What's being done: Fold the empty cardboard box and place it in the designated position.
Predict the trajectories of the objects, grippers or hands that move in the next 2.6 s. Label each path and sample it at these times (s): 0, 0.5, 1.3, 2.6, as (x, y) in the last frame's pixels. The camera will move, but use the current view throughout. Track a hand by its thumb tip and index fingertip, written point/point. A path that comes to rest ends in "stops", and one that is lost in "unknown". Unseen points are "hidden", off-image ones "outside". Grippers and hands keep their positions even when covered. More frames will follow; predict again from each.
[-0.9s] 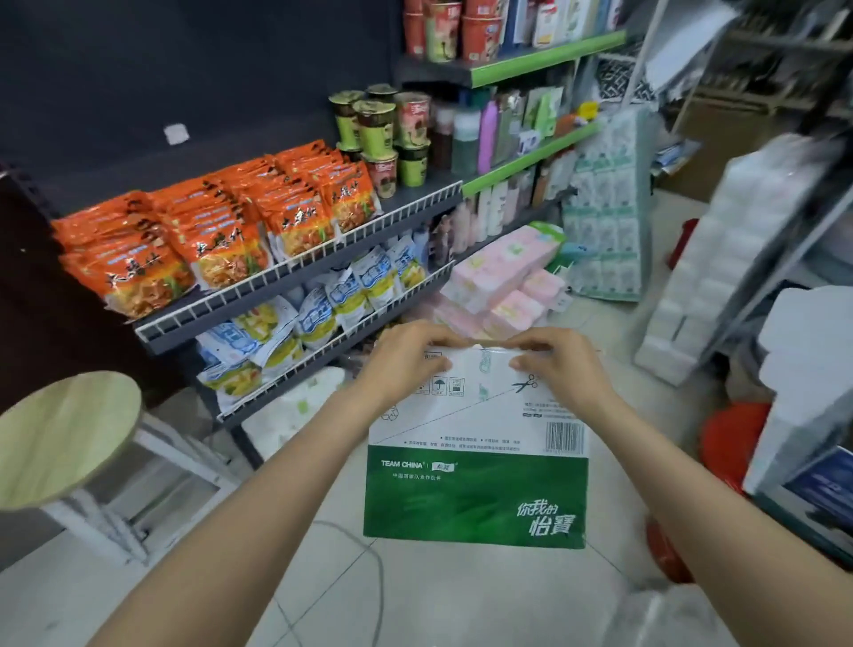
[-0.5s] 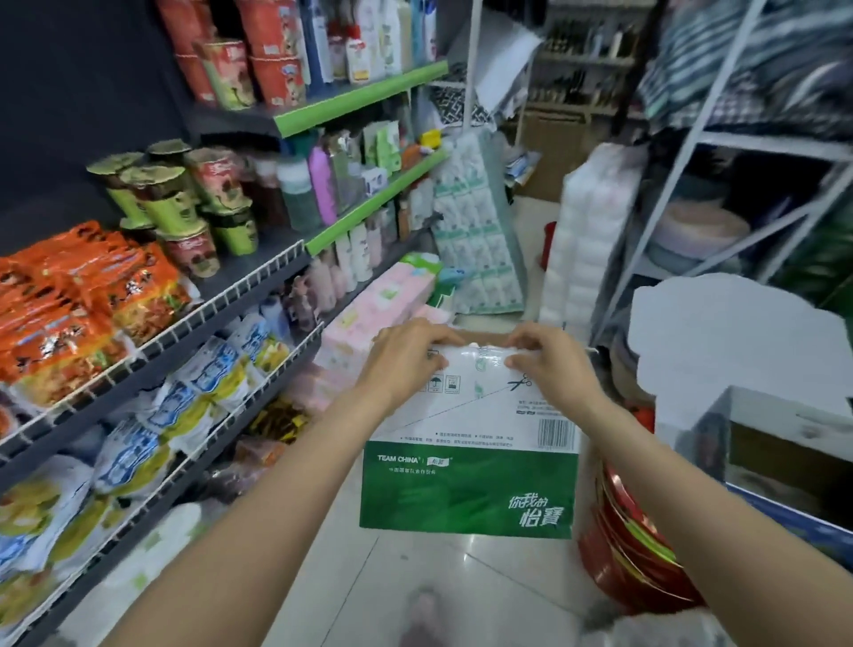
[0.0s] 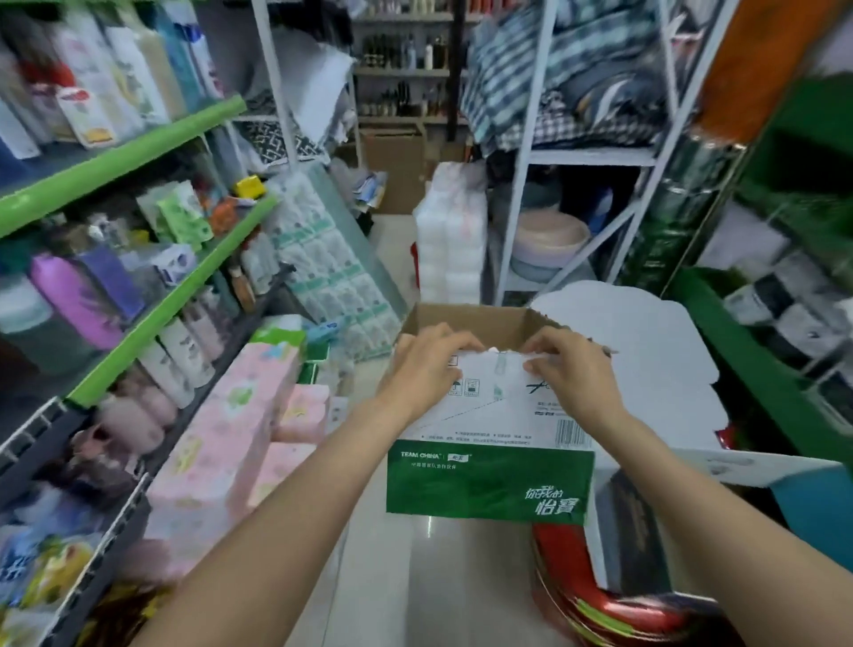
green and white cardboard box: (490, 416) (621, 297) (660, 298) (659, 302)
left hand: (463, 370)/(486, 345) (598, 280)/(617, 261) (639, 311)/(659, 313) (636, 341)/(638, 345)
right hand: (527, 364)/(523, 353) (652, 282)/(651, 276) (690, 327)/(685, 324) (680, 341)/(679, 344)

